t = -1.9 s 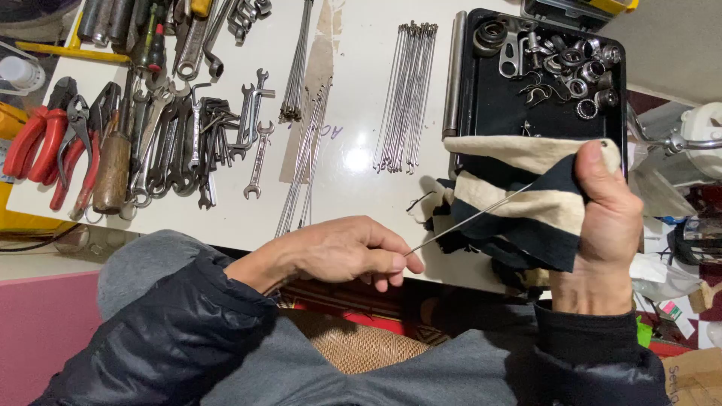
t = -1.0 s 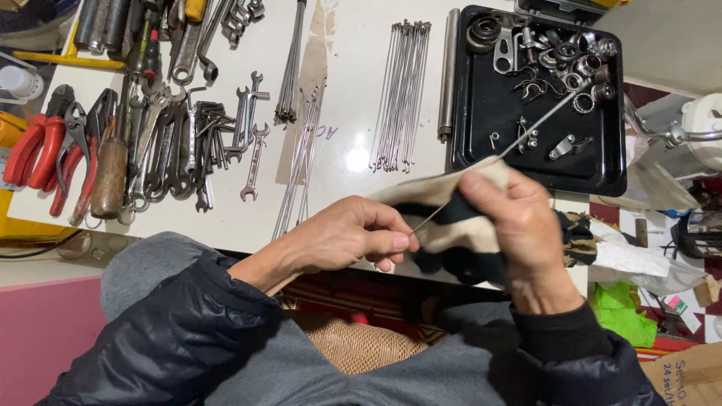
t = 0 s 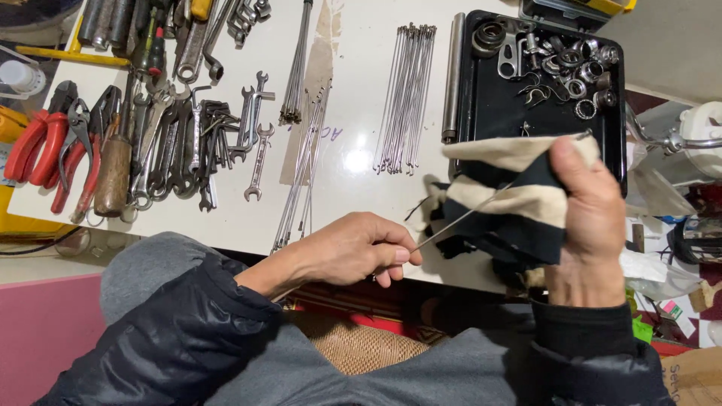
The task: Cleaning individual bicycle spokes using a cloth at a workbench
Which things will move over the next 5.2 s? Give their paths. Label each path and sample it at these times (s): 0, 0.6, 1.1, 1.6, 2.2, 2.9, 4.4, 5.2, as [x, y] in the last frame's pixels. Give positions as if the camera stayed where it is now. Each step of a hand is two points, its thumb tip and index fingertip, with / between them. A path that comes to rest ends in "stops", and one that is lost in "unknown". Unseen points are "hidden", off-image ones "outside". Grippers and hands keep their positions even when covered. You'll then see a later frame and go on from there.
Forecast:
black and cream striped cloth: [508, 197] [485, 208] [478, 210] [476, 212] [499, 204] [478, 216] [474, 217] [503, 204]
steel bicycle spoke: [476, 210] [491, 189] [476, 203] [496, 181] [483, 205] [476, 201] [475, 193] [497, 192]
left hand: [407, 254]/[417, 268] [421, 260]/[405, 256] [412, 263]/[417, 274] [420, 245]/[409, 239] [414, 262]/[415, 273] [412, 258]/[412, 261] [418, 254]/[402, 250] [409, 259]/[407, 249]
right hand: [557, 146]/[543, 134] [523, 157]/[515, 158] [508, 158]/[506, 164] [501, 162]/[502, 167] [544, 152]/[536, 152] [509, 160]/[507, 165] [489, 164]/[468, 178] [545, 148]/[542, 152]

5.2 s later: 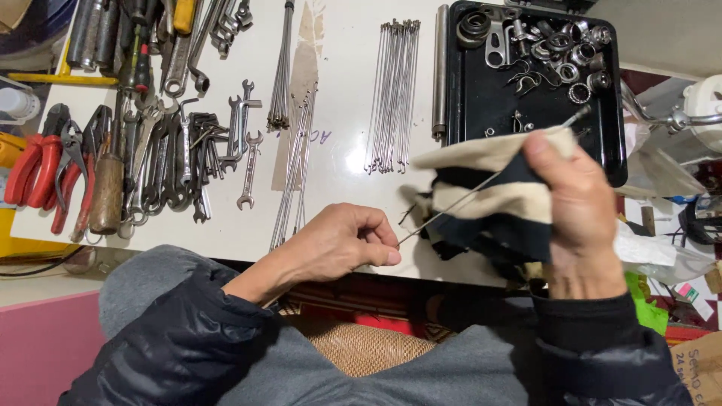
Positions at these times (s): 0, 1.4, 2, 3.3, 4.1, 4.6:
black and cream striped cloth: [491, 197] [435, 256] [504, 227] [499, 228] [486, 221] [464, 231]
steel bicycle spoke: [483, 185] [456, 153] [388, 106] hidden hidden hidden
steel bicycle spoke: hidden hidden hidden [295, 174] [306, 177] [372, 200]
left hand: [398, 259]/[397, 248] [404, 233]/[404, 225] [390, 169]/[381, 167] [288, 205]/[281, 212] [305, 189]/[308, 185] [380, 206]/[389, 196]
right hand: [528, 137]/[526, 142] [410, 216]/[418, 229] [511, 180]/[498, 187] [501, 183]/[489, 190] [499, 174]/[489, 180] [492, 175]/[439, 180]

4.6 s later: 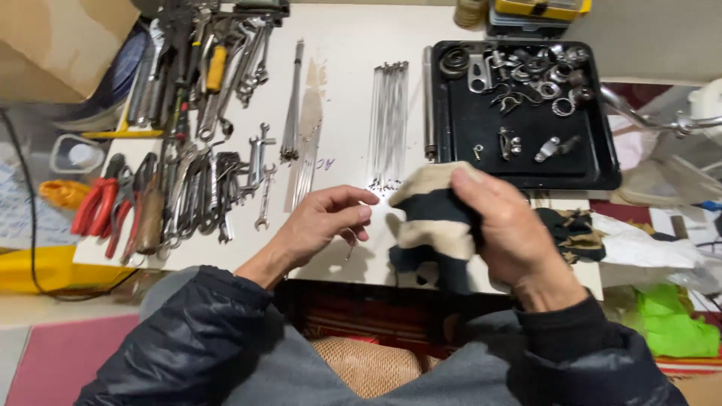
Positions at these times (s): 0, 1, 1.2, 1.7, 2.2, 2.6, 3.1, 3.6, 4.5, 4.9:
black and cream striped cloth: [435, 223] [467, 176] [454, 179] [467, 176] [438, 198] [430, 191] [470, 174] [447, 183] [451, 178] [437, 193]
steel bicycle spoke: [363, 209] [449, 171] [442, 170] [450, 165] [455, 154] [446, 160] [457, 169] [444, 169] [444, 174] [450, 160]
left hand: [369, 212]/[379, 205] [386, 215]/[397, 219] [387, 210]/[393, 206] [387, 212]/[388, 201] [386, 204]/[399, 202] [392, 208]/[402, 207] [389, 214]/[396, 211] [389, 209]/[395, 203] [392, 218]/[401, 219] [387, 210]/[399, 210]
right hand: [449, 171]/[412, 183] [506, 131]/[504, 127] [478, 139]/[475, 136] [510, 123]/[509, 120] [456, 159]/[457, 158] [439, 153]/[416, 165] [498, 127]/[496, 128] [483, 137]/[484, 140] [469, 135]/[453, 150] [457, 152]/[462, 155]

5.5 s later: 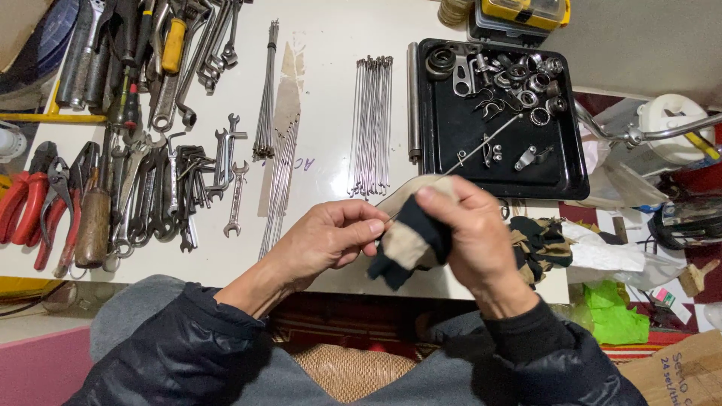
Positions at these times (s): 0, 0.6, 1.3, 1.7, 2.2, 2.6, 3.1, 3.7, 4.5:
black and cream striped cloth: [414, 231] [406, 234] [415, 230] [448, 205] [457, 202] [409, 233] [436, 212] [438, 209] [447, 237]
steel bicycle spoke: [442, 176] [437, 182] [441, 184] [441, 189] [442, 190] [442, 183] [432, 196] [412, 189] [409, 219]
left hand: [380, 226]/[389, 224] [380, 224]/[387, 219] [382, 223]/[388, 216] [384, 231]/[384, 221] [382, 230]/[382, 221] [381, 221]/[389, 219] [382, 238]/[381, 231] [372, 213]/[377, 211] [374, 240]/[385, 238]
right hand: [421, 191]/[422, 185] [409, 200]/[413, 200] [432, 190]/[436, 189] [483, 162]/[481, 163] [505, 152]/[506, 152] [413, 200]/[416, 198] [457, 173]/[456, 173] [475, 165]/[469, 168] [467, 193]/[461, 196]

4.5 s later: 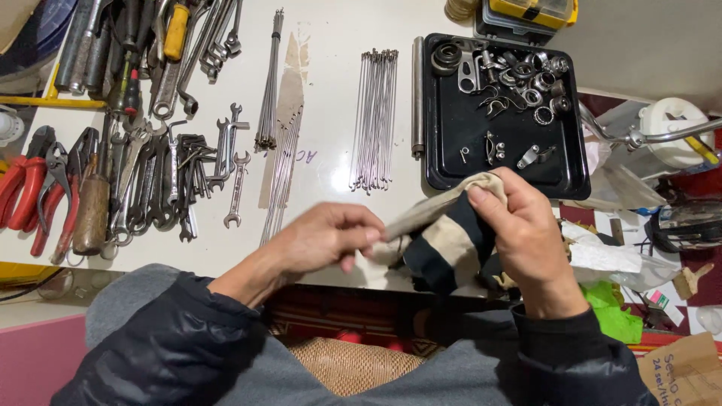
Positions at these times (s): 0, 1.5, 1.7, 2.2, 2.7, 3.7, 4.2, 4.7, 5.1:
black and cream striped cloth: [449, 233] [407, 236] [431, 221] [413, 231] [425, 224] [465, 208] [437, 219] [418, 231] [466, 203]
steel bicycle spoke: [412, 214] [448, 175] [461, 178] [452, 181] [452, 182] [450, 196] [458, 179] [451, 178] [441, 212]
left hand: [376, 235]/[387, 234] [398, 224]/[409, 222] [395, 231]/[405, 233] [391, 226]/[394, 214] [392, 229]/[404, 231] [393, 244]/[393, 231] [394, 229]/[404, 230] [388, 232]/[401, 226] [394, 254]/[399, 244]
right hand: [470, 190]/[464, 193] [431, 196]/[418, 188] [481, 166]/[473, 168] [426, 189]/[431, 201] [429, 185]/[436, 201] [516, 152]/[521, 177] [461, 173]/[469, 189] [426, 190]/[432, 201] [518, 146]/[519, 166]

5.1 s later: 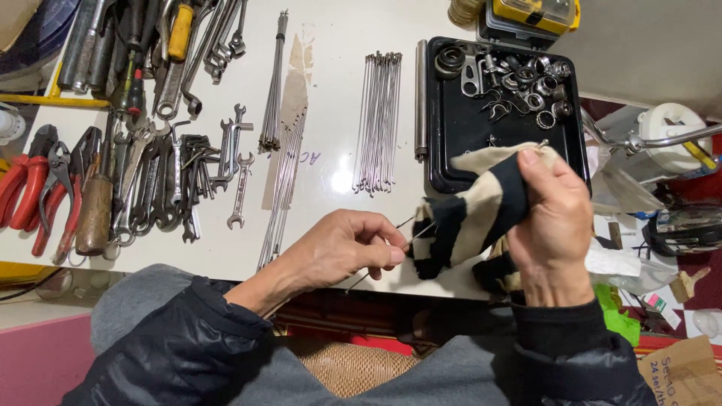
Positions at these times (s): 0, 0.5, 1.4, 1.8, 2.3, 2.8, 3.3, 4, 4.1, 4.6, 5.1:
black and cream striped cloth: [474, 206] [442, 220] [448, 221] [459, 212] [436, 217] [447, 216] [442, 226] [433, 227] [433, 227] [428, 233] [427, 247]
steel bicycle spoke: [449, 214] [442, 194] [443, 201] [440, 216] [399, 214] [385, 227] [385, 224] [378, 224] [376, 227] [353, 222] [349, 229]
left hand: [402, 256]/[406, 246] [398, 240]/[407, 242] [399, 250]/[397, 238] [399, 254]/[402, 255] [398, 205]/[395, 225] [396, 210]/[390, 233] [390, 226]/[378, 230] [392, 222]/[381, 229] [394, 215]/[383, 238] [383, 218]/[370, 229] [379, 223]/[366, 238]
right hand: [527, 150]/[527, 170] [467, 170]/[472, 181] [453, 170]/[464, 195] [505, 154]/[514, 174] [463, 179]/[463, 188] [471, 197]/[465, 181] [459, 201]/[451, 197] [458, 198]/[450, 193] [455, 199]/[447, 195] [445, 208]/[436, 199] [439, 221]/[428, 212]

